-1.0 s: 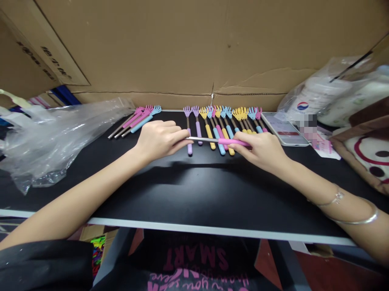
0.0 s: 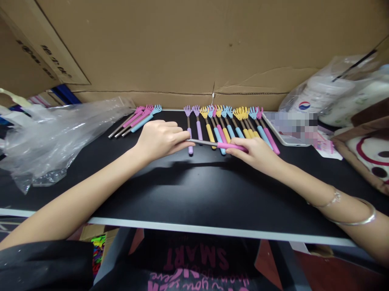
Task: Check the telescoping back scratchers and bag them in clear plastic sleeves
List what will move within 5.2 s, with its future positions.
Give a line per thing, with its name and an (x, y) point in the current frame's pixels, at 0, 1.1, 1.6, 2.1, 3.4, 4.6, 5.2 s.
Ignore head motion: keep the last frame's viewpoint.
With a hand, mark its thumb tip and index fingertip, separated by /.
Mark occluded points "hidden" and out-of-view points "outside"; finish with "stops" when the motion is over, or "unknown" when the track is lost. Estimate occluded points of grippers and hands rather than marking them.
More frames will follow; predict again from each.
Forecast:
left hand: (197, 143)/(179, 141) (200, 144)/(187, 147) (197, 144)/(192, 141) (197, 144)/(193, 142) (198, 150)/(194, 155) (198, 145)/(190, 142) (198, 147)/(197, 143)
right hand: (224, 150)/(230, 154) (229, 144)/(241, 140) (230, 143)/(239, 142) (230, 144)/(239, 143) (229, 147)/(240, 142) (225, 150)/(227, 150) (227, 150)/(234, 146)

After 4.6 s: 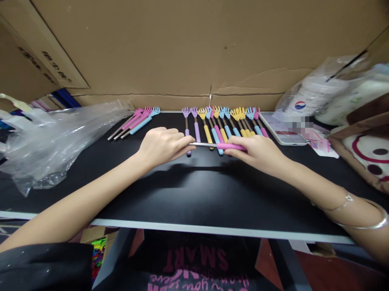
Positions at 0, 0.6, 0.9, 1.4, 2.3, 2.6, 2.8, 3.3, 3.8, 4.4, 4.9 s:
pink telescoping back scratcher: (211, 145) (212, 146) (212, 148) (212, 146) (212, 146) (211, 148) (212, 151) (211, 148) (211, 143) (209, 132) (208, 131)
left hand: (195, 145)/(188, 143) (195, 147)/(194, 143) (195, 150)/(196, 150) (195, 149)/(197, 146) (195, 146)/(195, 142) (193, 145)/(196, 143) (196, 147)/(197, 145) (196, 149)/(197, 145) (190, 144)/(189, 141) (187, 133)/(185, 126) (185, 126)/(181, 127)
right hand: (222, 150)/(225, 150) (223, 150)/(231, 146) (223, 150)/(233, 147) (223, 149)/(231, 143) (222, 150)/(223, 147) (220, 153)/(218, 151) (220, 157)/(215, 154) (222, 152)/(223, 149) (226, 148)/(224, 145) (234, 133)/(239, 133) (236, 124)/(244, 133)

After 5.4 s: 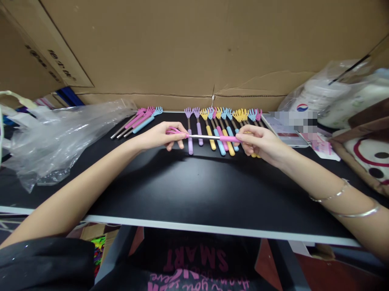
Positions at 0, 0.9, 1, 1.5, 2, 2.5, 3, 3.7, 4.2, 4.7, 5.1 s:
pink telescoping back scratcher: (213, 137) (215, 135) (215, 135) (215, 136) (216, 139) (217, 136) (217, 140) (216, 146) (215, 164) stops
left hand: (190, 137)/(185, 140) (185, 132)/(183, 133) (185, 132)/(183, 133) (191, 135)/(186, 136) (193, 139)/(185, 140) (192, 137)/(189, 137) (195, 138)/(189, 140) (192, 147)/(189, 147) (189, 162)/(185, 158) (184, 159)/(182, 158) (185, 159)/(181, 159)
right hand: (233, 137)/(240, 139) (236, 134)/(244, 137) (236, 134)/(244, 137) (238, 134)/(247, 135) (233, 138)/(246, 137) (236, 133)/(242, 136) (230, 144)/(236, 144) (226, 150)/(232, 150) (226, 169)/(230, 163) (234, 166)/(233, 162) (234, 167)/(233, 163)

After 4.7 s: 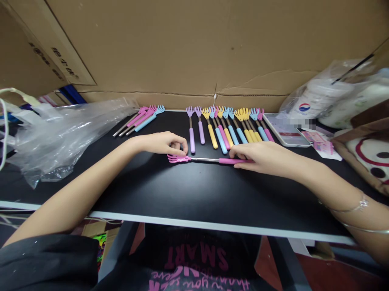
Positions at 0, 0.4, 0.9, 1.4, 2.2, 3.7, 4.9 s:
pink telescoping back scratcher: (215, 161) (215, 161) (215, 160) (214, 160) (215, 160) (220, 127) (219, 129)
left hand: (186, 157)/(183, 157) (187, 157)/(183, 157) (187, 152)/(183, 157) (179, 148)/(177, 152) (176, 151)/(175, 153) (180, 129)/(175, 128) (181, 136)/(172, 141)
right hand: (235, 165)/(235, 161) (236, 165)/(235, 161) (235, 165)/(237, 162) (232, 165)/(236, 162) (235, 166)/(238, 163) (256, 134)/(258, 141) (256, 137)/(256, 142)

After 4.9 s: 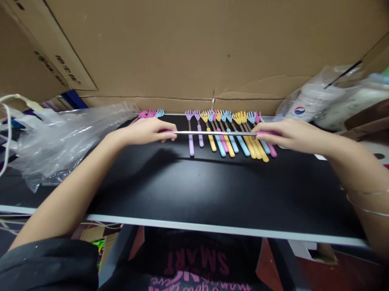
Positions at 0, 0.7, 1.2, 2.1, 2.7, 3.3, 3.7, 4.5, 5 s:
pink telescoping back scratcher: (217, 133) (216, 143) (218, 154) (215, 149) (217, 147) (216, 139) (215, 152) (215, 141) (216, 138)
left hand: (180, 139)/(172, 144) (188, 143)/(178, 142) (190, 155)/(183, 158) (191, 148)/(182, 147) (189, 147)/(184, 148) (175, 140)/(169, 142) (196, 150)/(187, 151) (173, 138)/(166, 140) (184, 138)/(172, 140)
right hand: (252, 139)/(253, 145) (236, 146)/(240, 147) (237, 154)/(242, 158) (231, 152)/(236, 153) (238, 151)/(240, 156) (248, 144)/(256, 149) (227, 155)/(232, 154) (248, 146)/(255, 148) (243, 143)/(250, 145)

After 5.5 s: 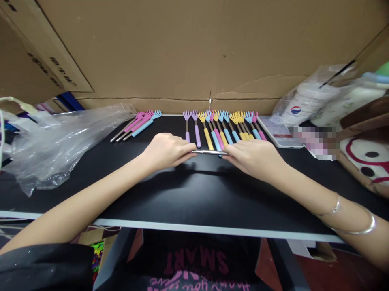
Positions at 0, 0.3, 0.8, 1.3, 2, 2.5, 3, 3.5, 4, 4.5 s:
pink telescoping back scratcher: (213, 153) (214, 127) (214, 131) (214, 155) (214, 137) (214, 156) (215, 135) (214, 137) (213, 152) (214, 130)
left hand: (196, 152)/(185, 152) (177, 130)/(167, 133) (174, 131)/(163, 135) (197, 154)/(184, 154) (174, 137)/(163, 139) (199, 156)/(185, 156) (180, 137)/(170, 140) (175, 135)/(162, 138) (197, 154)/(185, 154) (177, 133)/(168, 136)
right hand: (223, 154)/(230, 155) (244, 132)/(252, 136) (245, 134)/(253, 139) (224, 158)/(232, 157) (246, 141)/(254, 145) (221, 159)/(229, 159) (245, 141)/(255, 147) (244, 141)/(252, 145) (222, 155)/(229, 157) (246, 136)/(256, 140)

